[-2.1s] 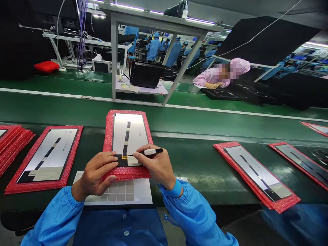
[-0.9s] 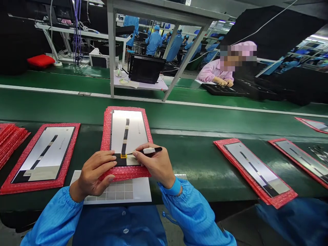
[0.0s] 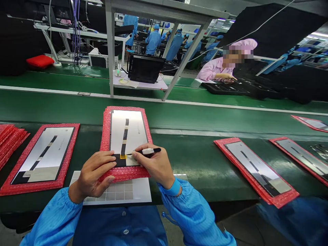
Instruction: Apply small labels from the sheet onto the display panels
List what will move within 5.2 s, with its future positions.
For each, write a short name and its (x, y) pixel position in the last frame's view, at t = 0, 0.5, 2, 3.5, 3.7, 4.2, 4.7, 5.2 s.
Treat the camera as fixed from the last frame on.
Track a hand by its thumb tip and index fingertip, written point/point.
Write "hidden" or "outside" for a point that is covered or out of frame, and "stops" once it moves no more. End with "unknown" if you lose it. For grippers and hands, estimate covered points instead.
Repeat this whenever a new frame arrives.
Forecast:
black tweezers with white band: (146, 152) (146, 152) (151, 150) (156, 179) (156, 179) (156, 179) (155, 180) (167, 192)
left hand: (113, 176)/(118, 165) (119, 188)/(125, 162) (116, 191)/(125, 161) (139, 206)/(140, 184) (139, 206)/(140, 184) (140, 206)/(140, 184) (139, 205)/(140, 184) (138, 202)/(139, 185)
right hand: (133, 152)/(134, 154) (133, 152)/(134, 154) (137, 149)/(140, 149) (144, 176)/(146, 182) (144, 177)/(147, 184) (145, 177)/(146, 184) (144, 178)/(143, 180) (154, 188)/(155, 188)

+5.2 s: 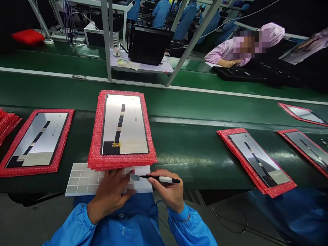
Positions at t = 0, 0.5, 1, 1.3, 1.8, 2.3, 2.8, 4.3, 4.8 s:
black tweezers with white band: (162, 179) (170, 154) (145, 139) (143, 137) stops
small gray square label: (135, 178) (132, 155) (113, 147) (115, 145) (116, 145) (117, 144) (117, 145) (117, 145) hidden
left hand: (132, 187)/(134, 171) (105, 187)/(111, 175) (104, 164)/(110, 153) (103, 163)/(110, 152) (103, 162)/(111, 152) (109, 172)/(115, 152) (110, 171)/(115, 152) (116, 185)/(126, 153) (119, 184)/(125, 149)
right hand: (148, 175)/(149, 175) (151, 151)/(158, 150) (128, 139)/(136, 139) stops

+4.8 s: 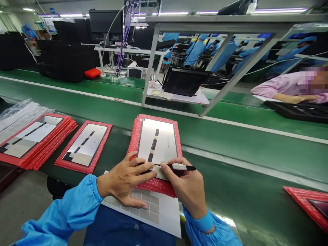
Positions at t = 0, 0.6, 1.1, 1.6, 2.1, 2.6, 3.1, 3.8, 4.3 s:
black tweezers with white band: (177, 167) (181, 168) (181, 169) (181, 169) (185, 171) (199, 191) (195, 192) stops
left hand: (148, 209)/(156, 173) (143, 205)/(155, 173) (136, 203)/(153, 178) (137, 203)/(152, 173) (144, 197)/(155, 170) (135, 150)/(130, 149) (138, 150)/(130, 157) (142, 147)/(132, 151) (153, 148)/(148, 142)
right hand: (162, 163)/(168, 167) (166, 162)/(170, 166) (166, 162)/(170, 166) (166, 163)/(171, 167) (170, 164)/(174, 168) (184, 181)/(183, 178) (177, 182)/(176, 176) (176, 183)/(175, 176) (181, 183)/(178, 175)

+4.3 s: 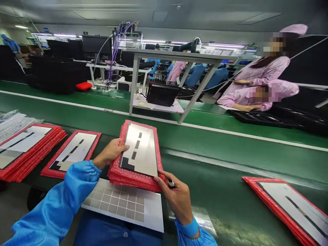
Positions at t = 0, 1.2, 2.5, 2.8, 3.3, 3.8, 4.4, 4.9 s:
black tweezers with white band: (170, 182) (210, 218) (209, 218) (208, 217) (209, 219) (216, 221) (212, 227) (195, 224)
display panel on red bubble wrap: (140, 149) (75, 152) stops
small gray square label: (132, 162) (60, 162) hidden hidden hidden hidden hidden hidden
left hand: (134, 147)/(132, 144) (68, 150)/(60, 151) (99, 140)/(95, 132) (99, 140)/(97, 133) (94, 144)/(93, 138) (126, 213)/(129, 212) outside/(170, 230) outside/(167, 227)
right hand: (158, 177)/(157, 171) (200, 203)/(201, 208) (199, 203)/(200, 208) (198, 203)/(199, 207) (199, 203)/(198, 206) (197, 209)/(194, 209) (216, 215)/(193, 212) (179, 214)/(178, 211)

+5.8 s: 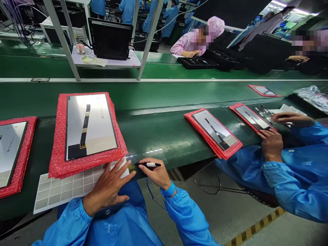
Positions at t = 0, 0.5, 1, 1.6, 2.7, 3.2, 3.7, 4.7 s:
black tweezers with white band: (150, 165) (149, 164) (149, 164) (149, 164) (149, 164) (152, 163) (163, 153) (104, 135)
small yellow tape label: (132, 168) (132, 168) (132, 168) (132, 168) (132, 167) (133, 166) (137, 156) (75, 144)
left hand: (126, 196)/(136, 172) (127, 195)/(136, 172) (127, 195)/(136, 172) (126, 196)/(136, 172) (127, 196)/(136, 172) (126, 196)/(136, 172) (129, 193)/(135, 176) (57, 180)/(72, 153)
right hand: (139, 165)/(138, 163) (139, 164)/(138, 163) (139, 164)/(138, 164) (140, 165)/(138, 163) (139, 164)/(138, 163) (141, 163)/(140, 163) (149, 154)/(152, 154) (85, 138)/(96, 138)

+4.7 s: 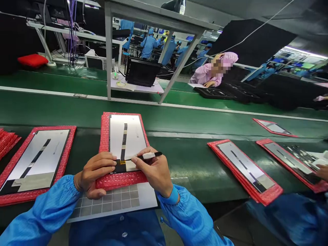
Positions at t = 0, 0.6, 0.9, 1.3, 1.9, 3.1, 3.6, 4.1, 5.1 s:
black tweezers with white band: (147, 156) (146, 155) (145, 156) (145, 156) (146, 156) (145, 156) (145, 157) (172, 168) (152, 185)
left hand: (106, 193)/(118, 169) (106, 192)/(118, 169) (106, 192)/(117, 169) (107, 197)/(120, 168) (110, 201)/(124, 169) unknown
right hand: (131, 157)/(137, 158) (132, 156)/(137, 157) (132, 156)/(137, 157) (132, 157)/(137, 157) (134, 157)/(137, 158) (129, 158)/(137, 156) (129, 158)/(136, 158) (156, 163)/(157, 163) (142, 185)/(142, 184)

